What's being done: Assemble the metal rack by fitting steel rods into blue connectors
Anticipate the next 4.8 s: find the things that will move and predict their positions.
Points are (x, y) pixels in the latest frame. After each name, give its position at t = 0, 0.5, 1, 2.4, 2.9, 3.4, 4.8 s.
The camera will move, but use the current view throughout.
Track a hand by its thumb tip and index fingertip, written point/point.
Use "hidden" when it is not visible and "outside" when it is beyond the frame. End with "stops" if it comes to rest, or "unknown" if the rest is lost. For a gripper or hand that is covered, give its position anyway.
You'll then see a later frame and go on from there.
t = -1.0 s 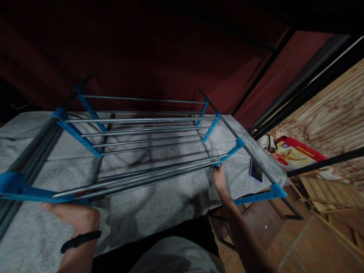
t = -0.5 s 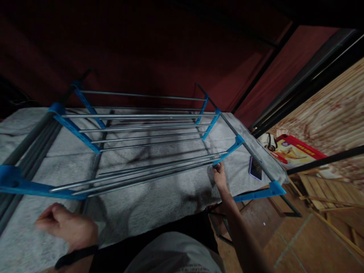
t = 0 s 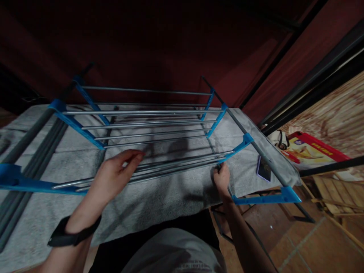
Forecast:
steel rod: (159, 162) (159, 161) (161, 155) (156, 151) (156, 153) (156, 155) (156, 158)
left hand: (141, 159)/(142, 156) (171, 158)/(172, 161) (170, 156)/(171, 158) (171, 153)/(170, 148) (172, 154)/(171, 151) (172, 156)/(172, 152) (172, 158)/(172, 155)

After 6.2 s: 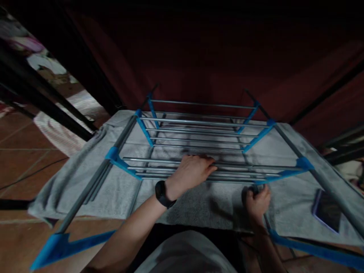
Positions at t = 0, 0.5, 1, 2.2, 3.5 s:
left hand: (216, 167)/(212, 167) (213, 171)/(209, 170) (200, 171)/(201, 164) (121, 163)/(121, 156) (123, 162)/(124, 158)
right hand: (250, 191)/(266, 185) (232, 193)/(235, 181) (219, 169)/(217, 160) stops

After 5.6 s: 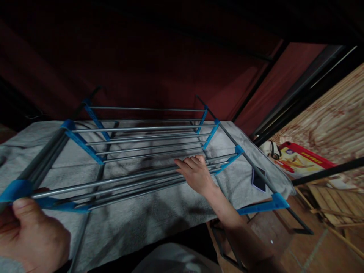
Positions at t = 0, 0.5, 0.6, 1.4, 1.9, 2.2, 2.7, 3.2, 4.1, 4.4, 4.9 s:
steel rod: (159, 170) (159, 170) (159, 170) (150, 171) stops
right hand: (177, 170)/(174, 163) (177, 170)/(174, 163) (177, 170)/(174, 163) (181, 170)/(177, 160) (275, 164)/(270, 155) (255, 150)/(243, 153) (240, 154)/(237, 153) stops

